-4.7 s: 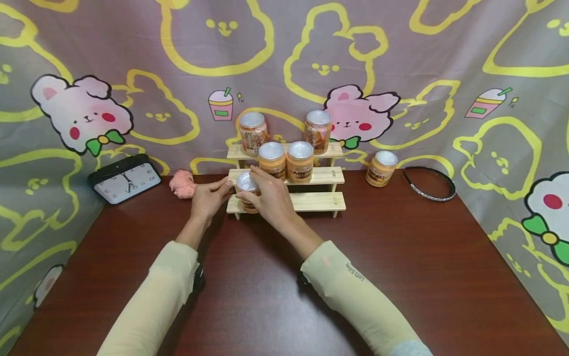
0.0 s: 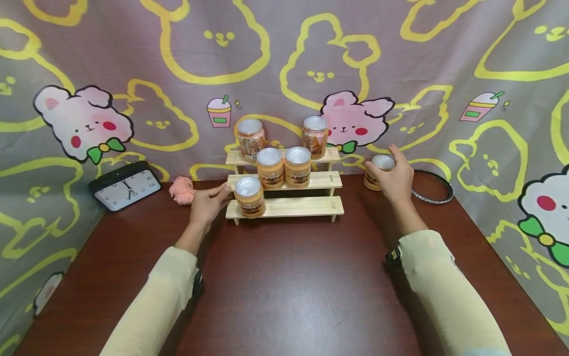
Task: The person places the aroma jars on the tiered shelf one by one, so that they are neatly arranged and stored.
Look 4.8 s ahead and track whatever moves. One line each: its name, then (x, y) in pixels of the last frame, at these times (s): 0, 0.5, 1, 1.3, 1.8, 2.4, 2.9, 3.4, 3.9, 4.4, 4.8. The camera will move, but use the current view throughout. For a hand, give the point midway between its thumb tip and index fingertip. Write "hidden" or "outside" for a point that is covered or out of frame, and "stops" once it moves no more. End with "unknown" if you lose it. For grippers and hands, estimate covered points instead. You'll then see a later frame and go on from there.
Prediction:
orange aroma jar with silver lid: (379, 173) (378, 173) (379, 172) (378, 173) (378, 173) (378, 173) (376, 174) (373, 173) (366, 171) (358, 173) (353, 177)
right hand: (378, 154) (379, 159) (382, 159) (381, 160) (383, 160) (382, 160) (378, 160) (375, 159) (368, 156) (360, 159) (354, 163)

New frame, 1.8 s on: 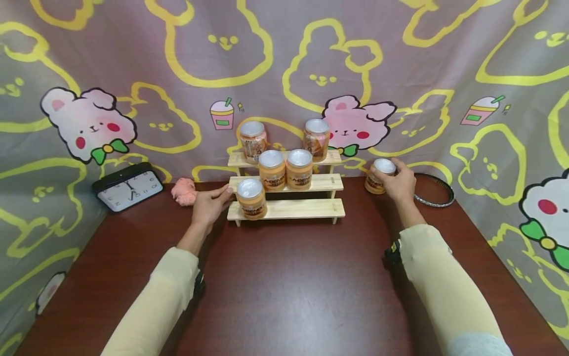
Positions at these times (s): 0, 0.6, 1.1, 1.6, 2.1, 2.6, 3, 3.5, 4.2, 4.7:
orange aroma jar with silver lid: (380, 176) (379, 176) (378, 176) (374, 176) (367, 174) (360, 176) (354, 179) (345, 184) (330, 191) (324, 194)
right hand: (384, 163) (383, 162) (380, 162) (376, 161) (369, 159) (362, 161) (355, 165) (346, 171) (329, 181) (322, 183)

